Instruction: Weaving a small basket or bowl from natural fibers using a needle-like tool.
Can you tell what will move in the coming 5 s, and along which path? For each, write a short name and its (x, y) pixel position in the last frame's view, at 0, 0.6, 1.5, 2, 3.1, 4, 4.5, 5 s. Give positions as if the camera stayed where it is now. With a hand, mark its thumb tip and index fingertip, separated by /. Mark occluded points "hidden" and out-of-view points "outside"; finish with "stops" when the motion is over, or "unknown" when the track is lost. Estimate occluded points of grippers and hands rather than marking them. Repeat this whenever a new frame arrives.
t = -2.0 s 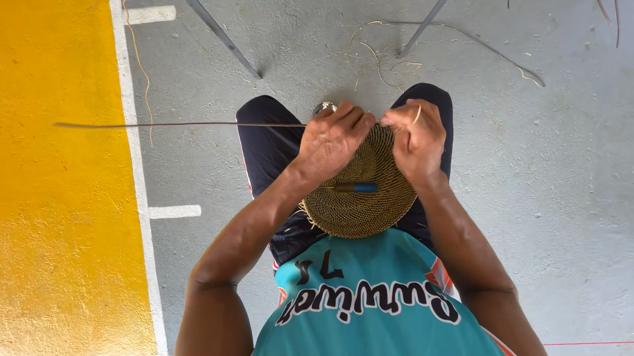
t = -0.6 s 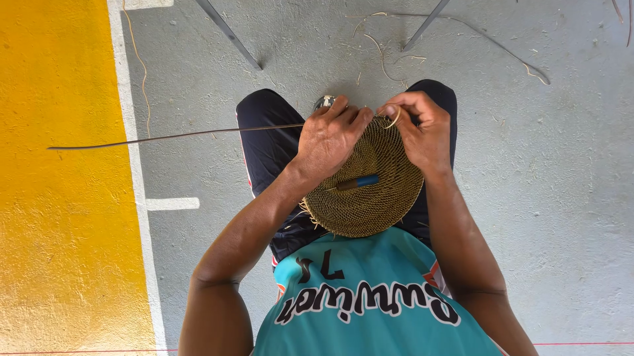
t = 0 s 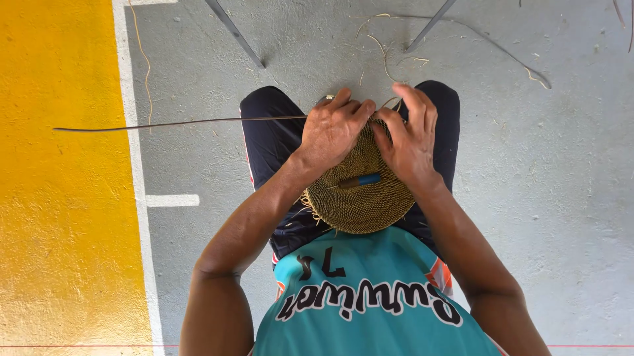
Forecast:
long dark core reed: (188, 122) (184, 126) (182, 132) (182, 132) (183, 133) (185, 137) (187, 138) (190, 131)
thin pale weaving fiber: (390, 101) (390, 109) (388, 122) (389, 115) hidden (379, 108) (375, 113) (362, 104)
left hand: (361, 118)/(365, 110) (355, 119)/(358, 109) (358, 119)/(360, 111) (358, 117)/(359, 112) (346, 124)/(353, 108) (351, 122)/(352, 110) (348, 125)/(354, 110) (344, 116)/(351, 105)
right hand: (375, 120)/(379, 113) (400, 137)/(398, 137) (378, 111)/(380, 104) (377, 109)/(375, 105) (375, 144)/(369, 148) (374, 104)/(371, 94) (370, 107)/(366, 102) (367, 118)/(363, 103)

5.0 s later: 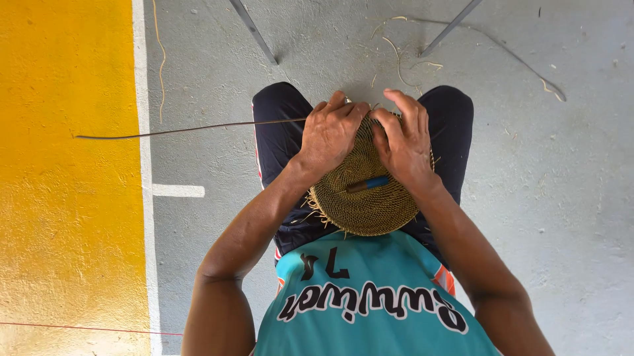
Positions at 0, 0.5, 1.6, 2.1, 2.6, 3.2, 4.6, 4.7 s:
thin pale weaving fiber: (374, 108) hidden (391, 116) (394, 114) (394, 115) (392, 114) (377, 106) (373, 103)
right hand: (379, 122)/(376, 107) (378, 125)/(384, 108) (387, 126)/(396, 107) (388, 121)/(396, 105) (388, 121)/(395, 107) (388, 120)/(393, 106) (383, 95)/(389, 84) (382, 95)/(385, 83)

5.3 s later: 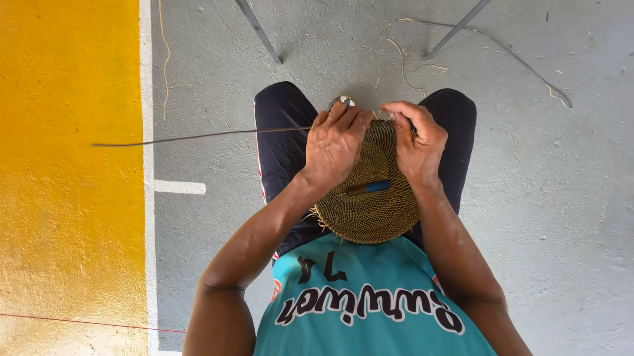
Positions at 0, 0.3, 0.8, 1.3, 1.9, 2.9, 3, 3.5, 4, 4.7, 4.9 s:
round woven fiber basket: (367, 183) (366, 183) (371, 183) (373, 183) (375, 182) (371, 185) (370, 186) (373, 180) (375, 178) (381, 182) (385, 180)
long dark core reed: (210, 134) (208, 133) (205, 132) (199, 133) (205, 118) (207, 152) (205, 115) (221, 159) (243, 194) (246, 196) (260, 216)
thin pale weaving fiber: (382, 115) (381, 114) (388, 116) (381, 118) hidden (399, 137) stops
left hand: (362, 127)/(366, 116) (361, 129)/(370, 117) (359, 130)/(371, 116) (362, 128)/(364, 119) (360, 122)/(364, 115) (363, 135)/(348, 124) (365, 132)/(355, 115) (336, 146)/(309, 147) (344, 165)/(321, 168) (333, 156)/(317, 160) (340, 172)/(333, 174)
right hand: (392, 111)/(389, 102) (390, 113)/(388, 108) (388, 113)/(387, 107) (380, 118)/(376, 115) (370, 141)/(374, 139) (399, 129)/(409, 130) (396, 133)/(409, 127) (396, 128)/(409, 126) (391, 123)/(412, 123) (376, 127)/(392, 121) (379, 125)/(394, 118)

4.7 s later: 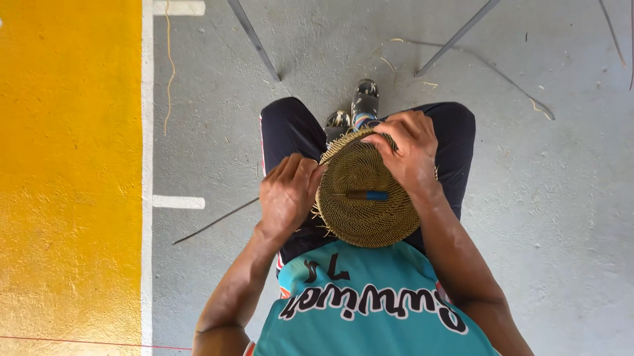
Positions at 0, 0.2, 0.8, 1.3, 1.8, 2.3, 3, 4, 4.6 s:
long dark core reed: (243, 207) (257, 226) (247, 221) (234, 197) (256, 190) (243, 196) (241, 194) (242, 187) (242, 189)
thin pale weaving fiber: (384, 145) (384, 145) (384, 145) (384, 145) (384, 145) (384, 145) hidden (390, 125) (387, 125)
left hand: (325, 166)/(311, 170) (333, 181)/(326, 183) (311, 170)/(304, 168) (307, 157)/(299, 155) (375, 135)/(373, 122) (361, 135)/(360, 126) (375, 134)/(380, 125) (386, 132)/(377, 127) (376, 132)/(375, 126)
right hand: (366, 137)/(382, 130) (370, 134)/(384, 127) (388, 145)/(406, 124) (406, 141)/(411, 132) (406, 146)/(415, 137) (395, 138)/(399, 137) (406, 124)/(403, 123) (393, 131)/(388, 118) (392, 130)/(391, 118)

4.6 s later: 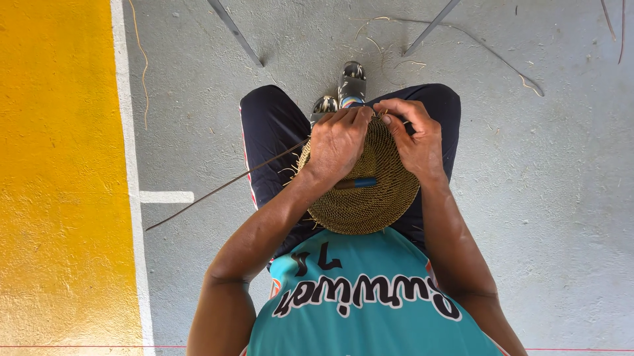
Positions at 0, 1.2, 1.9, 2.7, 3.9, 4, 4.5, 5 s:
round woven fiber basket: (360, 175) (363, 170) (365, 169) (364, 162) (364, 166) (364, 165) (364, 170) (365, 173)
awl with blue and brown handle: (355, 183) (355, 183) (440, 140) (413, 105) (417, 103) (414, 106) (440, 73) (370, 182)
long dark core reed: (230, 182) (230, 177) (230, 158) stops
left hand: (366, 119)/(365, 113) (361, 116)/(366, 104) (365, 130)/(376, 116) (372, 133)/(378, 115) (367, 131)/(375, 107) (367, 131)/(375, 107) (359, 123)/(369, 105) (360, 114)/(367, 101)
right hand: (383, 117)/(382, 105) (414, 104)/(419, 99) (440, 151)/(419, 129) (410, 125)/(398, 120) (405, 117)/(384, 114) (402, 122)/(384, 120) (421, 101)/(408, 95) (403, 127)/(406, 120)

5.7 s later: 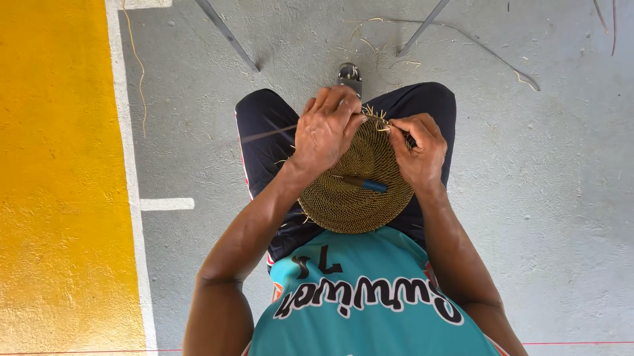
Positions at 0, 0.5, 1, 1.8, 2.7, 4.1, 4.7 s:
long dark core reed: (228, 144) (208, 151) (208, 168) (209, 145) (209, 149) (207, 150) (209, 165)
left hand: (364, 118)/(354, 105) (358, 122)/(343, 106) (358, 128)/(343, 114) (360, 122)/(369, 108) (371, 117)/(362, 107) (355, 123)/(367, 101) (362, 123)/(358, 115)
right hand: (390, 127)/(394, 123) (379, 122)/(388, 117) (374, 121)/(390, 120) (394, 111)/(391, 113) (382, 113)/(376, 103) (367, 126)/(374, 116) (382, 107)/(379, 106)

